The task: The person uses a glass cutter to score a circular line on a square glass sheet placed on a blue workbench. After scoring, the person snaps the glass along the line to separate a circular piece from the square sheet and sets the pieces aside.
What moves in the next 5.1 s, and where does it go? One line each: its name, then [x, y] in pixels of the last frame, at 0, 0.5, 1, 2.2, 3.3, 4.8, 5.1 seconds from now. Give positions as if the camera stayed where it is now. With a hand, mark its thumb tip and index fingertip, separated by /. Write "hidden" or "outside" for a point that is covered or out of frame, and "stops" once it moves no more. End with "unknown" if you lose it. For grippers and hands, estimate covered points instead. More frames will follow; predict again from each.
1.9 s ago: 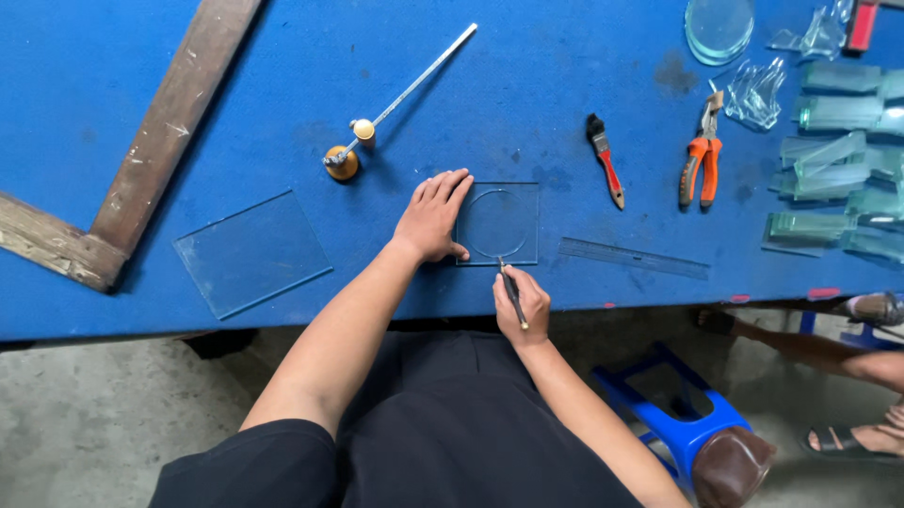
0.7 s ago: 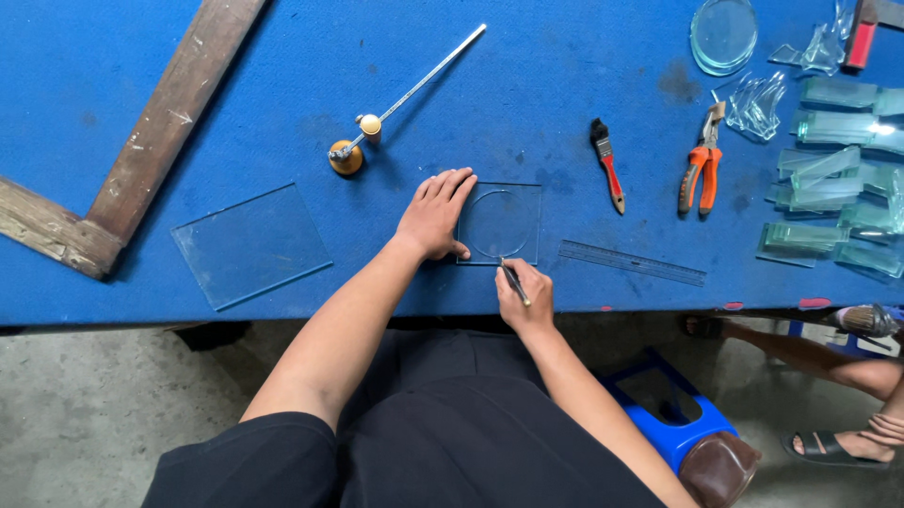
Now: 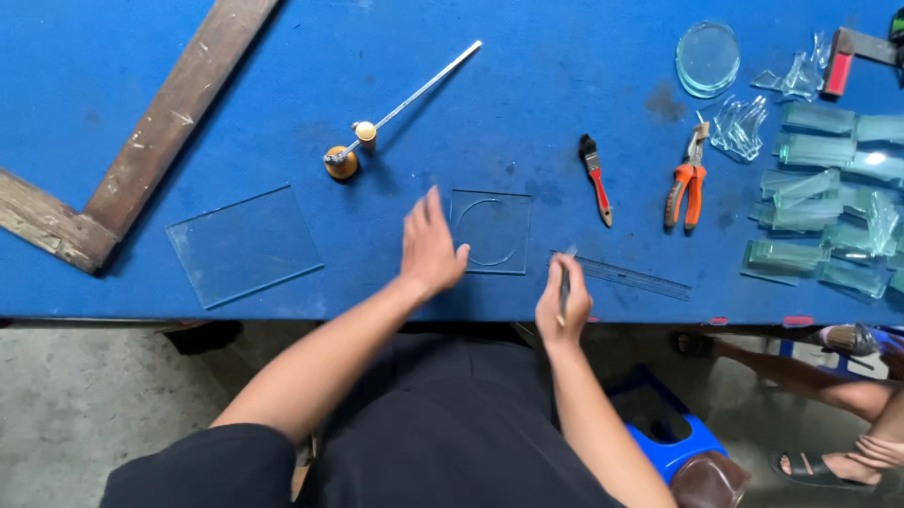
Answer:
square glass sheet with scored circle: [489, 231] [493, 209] [501, 209] [501, 209] [501, 209] [490, 204] [490, 208]
black pen-style glass cutter: [564, 288] [513, 278] [530, 280] [510, 281] [508, 274] [527, 264] [527, 276]
left hand: [467, 248]/[432, 186] [479, 209]/[473, 161] [465, 237]/[465, 161] [464, 244]/[469, 164] [465, 243]/[470, 163] [451, 226]/[433, 182] [444, 228]/[440, 209]
right hand: [560, 265]/[557, 254] [504, 266]/[508, 253] [515, 261]/[519, 252] [501, 257]/[505, 252] [501, 260]/[499, 261] [515, 248]/[522, 230] [507, 259]/[508, 249]

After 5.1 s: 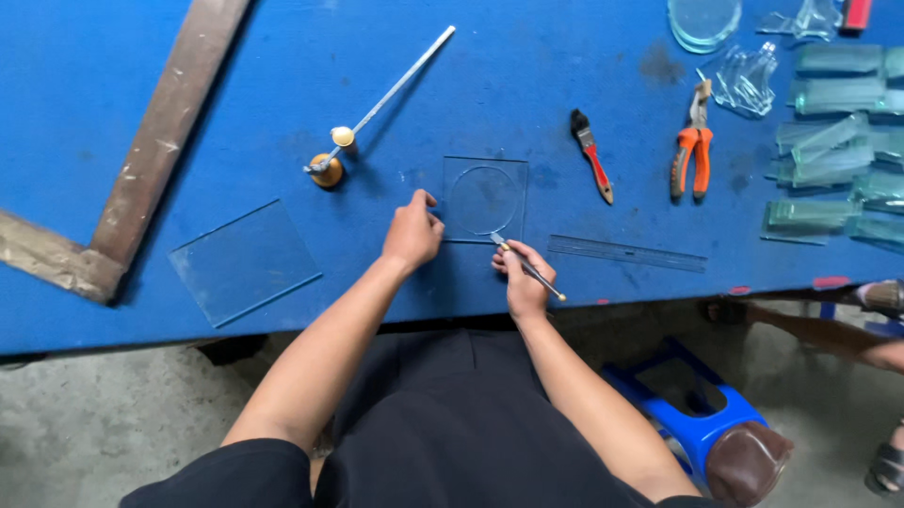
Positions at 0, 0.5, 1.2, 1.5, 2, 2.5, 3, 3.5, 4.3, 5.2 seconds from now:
black pen-style glass cutter: [528, 267] [492, 275] [490, 273] [493, 258] [518, 280] [496, 264] [512, 269] [495, 262] [487, 263] [488, 243]
left hand: [439, 226]/[434, 207] [450, 242]/[450, 160] [451, 245]/[450, 160] [452, 244]/[450, 160] [456, 234]/[440, 156] [472, 184]/[451, 140] [449, 231]/[425, 150] [448, 230]/[421, 168] stops
right hand: [506, 251]/[507, 241] [481, 254]/[486, 247] [483, 253]/[484, 246] [483, 246]/[485, 242] [507, 254]/[506, 241] [487, 256]/[497, 232] [496, 250]/[497, 237] [484, 242]/[485, 233] [478, 244]/[478, 235] [480, 235]/[478, 229]

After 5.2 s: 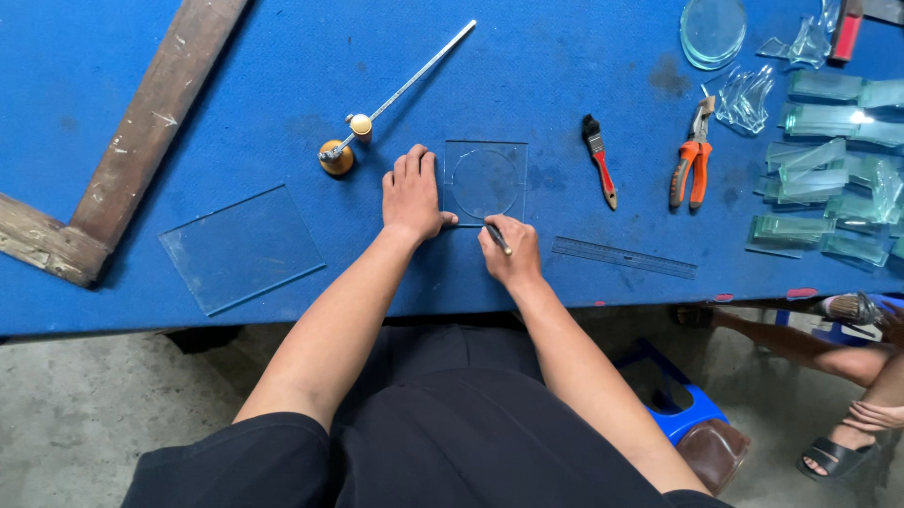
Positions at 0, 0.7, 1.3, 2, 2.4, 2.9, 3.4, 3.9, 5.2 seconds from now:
square glass sheet with scored circle: [486, 183] [486, 183] [487, 198] [482, 220] [483, 225] [479, 260] [472, 262] [469, 264] [470, 280]
black pen-style glass cutter: [497, 237] [625, 222] [681, 219] [687, 213] [590, 261] [554, 282] [549, 284] [537, 297] [541, 323]
left hand: [456, 221]/[432, 158] [459, 182]/[452, 128] [487, 237]/[509, 149] [471, 235]/[439, 199] [484, 255]/[486, 173] [470, 295]/[487, 219] [457, 305]/[467, 221] [456, 303]/[438, 239] [465, 307]/[443, 242]
right hand: [486, 228]/[484, 222] [596, 237]/[607, 247] [608, 213]/[611, 210] [670, 227]/[673, 215] [576, 260]/[585, 238] [535, 272]/[536, 265] [535, 275]/[537, 270] [522, 288]/[523, 282] [520, 310]/[525, 304]

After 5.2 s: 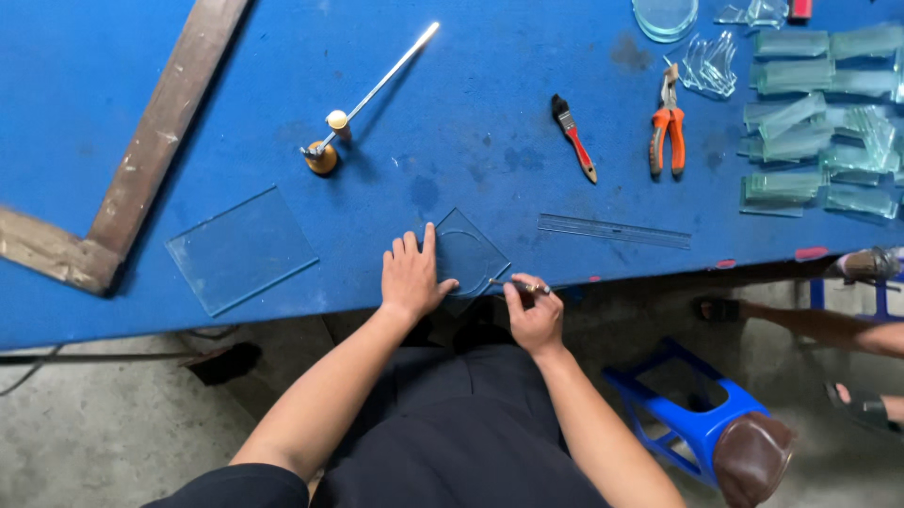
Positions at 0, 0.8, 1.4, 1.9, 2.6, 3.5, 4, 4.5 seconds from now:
square glass sheet with scored circle: [458, 261] [462, 264] [462, 269] [463, 267] [462, 267] [454, 279] [455, 273] [455, 272]
black pen-style glass cutter: [524, 286] [500, 351] [469, 341] [473, 337] [483, 335] [487, 342] [465, 336] [468, 343]
left hand: [455, 288]/[427, 226] [432, 272]/[411, 266] [431, 279]/[408, 266] [432, 278]/[410, 265] [432, 279]/[408, 267] [439, 334]/[472, 256] [427, 323]/[442, 240] [427, 322]/[443, 240]
right hand: [507, 283]/[511, 276] [493, 358]/[494, 344] [467, 348]/[464, 338] [471, 347]/[468, 334] [480, 346]/[477, 332] [484, 351]/[481, 339] [463, 350]/[460, 336] [466, 353]/[462, 340]

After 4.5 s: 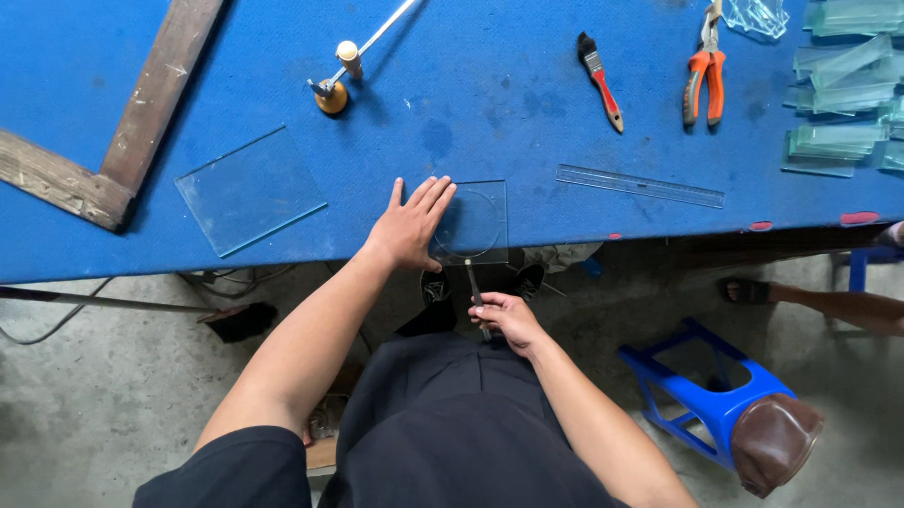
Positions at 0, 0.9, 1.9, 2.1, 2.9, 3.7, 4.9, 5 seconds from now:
left hand: [435, 273]/[454, 187] [424, 263]/[468, 186] [465, 241]/[447, 158] [456, 251]/[460, 164] [457, 258]/[462, 172] [457, 256]/[459, 173] [484, 222]/[453, 154] [481, 233]/[474, 160]

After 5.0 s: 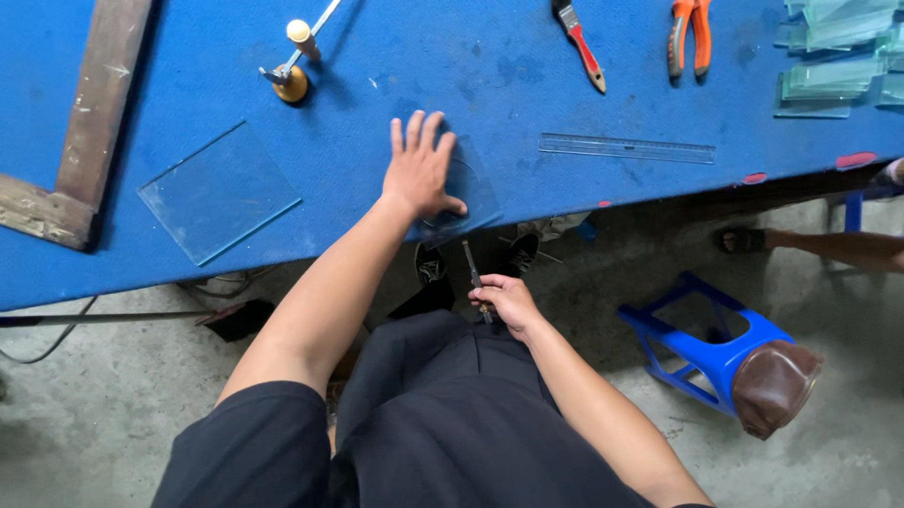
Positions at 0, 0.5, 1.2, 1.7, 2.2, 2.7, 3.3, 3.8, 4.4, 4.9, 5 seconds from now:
left hand: [465, 214]/[449, 139] [449, 220]/[435, 154] [449, 223]/[441, 159] [448, 222]/[441, 159] [451, 252]/[450, 156] [383, 210]/[381, 108] [470, 191]/[442, 102] [455, 222]/[461, 136] [437, 247]/[462, 151] stops

